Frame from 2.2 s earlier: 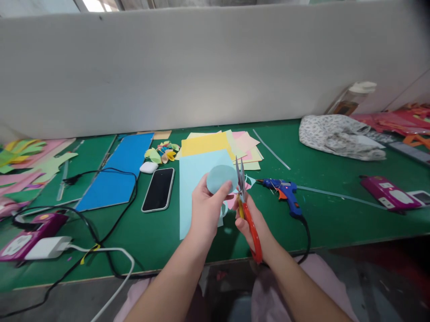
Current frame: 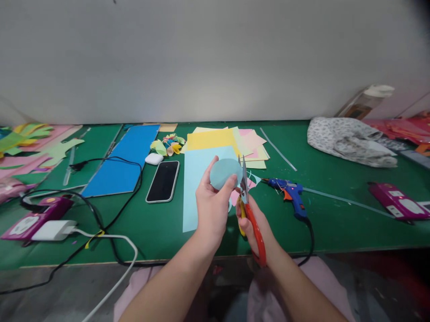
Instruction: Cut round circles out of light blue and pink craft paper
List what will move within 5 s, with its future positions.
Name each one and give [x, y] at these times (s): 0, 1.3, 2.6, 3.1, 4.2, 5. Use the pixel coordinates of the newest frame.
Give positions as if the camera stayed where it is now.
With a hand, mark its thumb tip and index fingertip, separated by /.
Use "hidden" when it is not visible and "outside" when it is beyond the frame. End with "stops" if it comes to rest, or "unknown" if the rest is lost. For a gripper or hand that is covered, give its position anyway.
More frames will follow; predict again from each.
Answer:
light blue paper circle: [226, 174] [224, 172] [225, 172] [223, 170] [220, 166] [216, 165]
left hand: [236, 174]/[217, 157] [232, 174]/[212, 153] [234, 176]/[215, 155] [231, 173]/[212, 153] [225, 171]/[208, 151] [221, 168]/[203, 149]
right hand: [243, 217]/[234, 189] [246, 224]/[235, 189] [244, 218]/[235, 190] [243, 217]/[234, 191] [243, 219]/[233, 195] [241, 221]/[231, 198]

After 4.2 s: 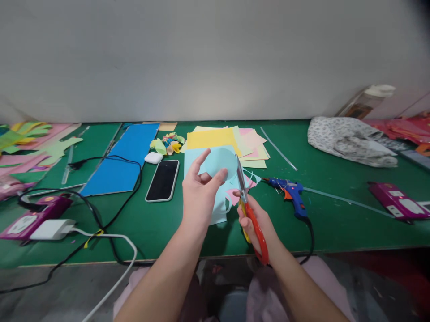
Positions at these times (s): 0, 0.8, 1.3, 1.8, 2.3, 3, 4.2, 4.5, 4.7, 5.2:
light blue paper circle: [220, 165] [216, 164] [221, 164] [222, 165] [227, 168] stops
left hand: [225, 170]/[208, 150] [221, 167]/[203, 148] [228, 173]/[204, 147] [229, 172]/[205, 148] [236, 174]/[215, 151] [235, 175]/[215, 152] [236, 175]/[217, 152] [235, 174]/[215, 151] [234, 174]/[214, 150] [231, 173]/[212, 150]
right hand: [243, 218]/[233, 194] [242, 221]/[231, 197] [245, 222]/[233, 191] [242, 222]/[233, 191] [250, 223]/[236, 190] [251, 224]/[235, 190] [250, 221]/[235, 191] stops

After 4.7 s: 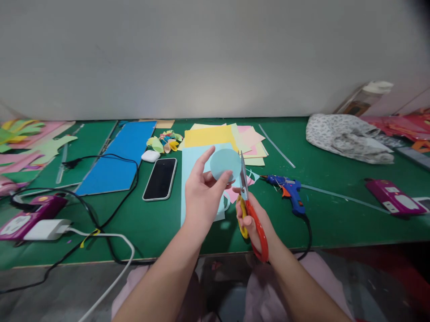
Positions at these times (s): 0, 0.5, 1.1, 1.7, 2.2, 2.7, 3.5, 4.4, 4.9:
left hand: [232, 171]/[212, 148] [228, 170]/[209, 147] [225, 170]/[207, 146] [222, 167]/[203, 144] [223, 167]/[203, 144] [227, 172]/[209, 145] [233, 172]/[216, 151] [232, 171]/[228, 169] [232, 170]/[227, 168]

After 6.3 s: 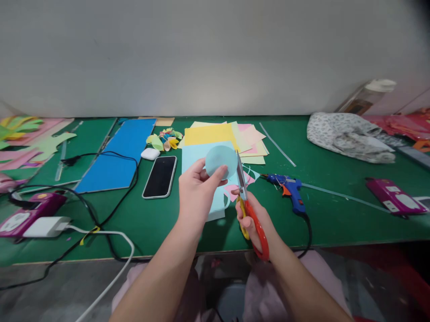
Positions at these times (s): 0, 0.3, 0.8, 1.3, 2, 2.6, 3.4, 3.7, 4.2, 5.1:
left hand: [228, 167]/[222, 161] [226, 167]/[220, 159] [224, 166]/[217, 157] [221, 164]/[214, 156] [220, 163]/[214, 155] [230, 169]/[224, 160] [227, 168]/[220, 156] [225, 166]/[217, 155] [223, 164]/[213, 153] [214, 161]/[204, 149]

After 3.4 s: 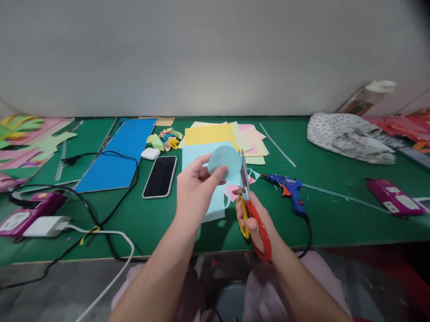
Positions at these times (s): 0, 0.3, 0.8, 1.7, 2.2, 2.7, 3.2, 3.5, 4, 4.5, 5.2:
light blue paper circle: [224, 164] [223, 163] [221, 162] [215, 160] [215, 163] [219, 165] [219, 164] [218, 164] [216, 162] [214, 160] [221, 165]
left hand: [228, 168]/[220, 156] [226, 166]/[217, 155] [223, 164]/[214, 153] [214, 161]/[204, 149] [227, 167]/[204, 141] [230, 172]/[210, 142] [227, 170]/[208, 141] [226, 169]/[207, 141] [223, 168]/[204, 140] [219, 165]/[200, 139] [226, 171]/[211, 143]

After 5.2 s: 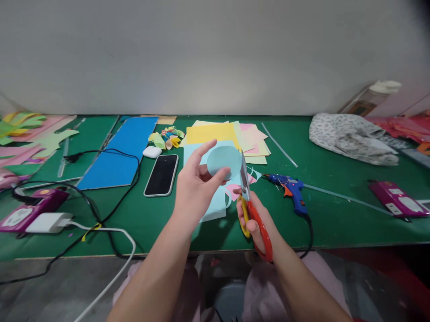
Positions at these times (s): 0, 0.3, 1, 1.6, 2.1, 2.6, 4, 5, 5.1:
left hand: [228, 170]/[214, 141] [230, 172]/[216, 144] [226, 168]/[213, 141] [221, 167]/[208, 139] [219, 163]/[203, 137] [230, 170]/[213, 142] [230, 169]/[212, 141] [224, 165]/[206, 139] [223, 166]/[206, 139]

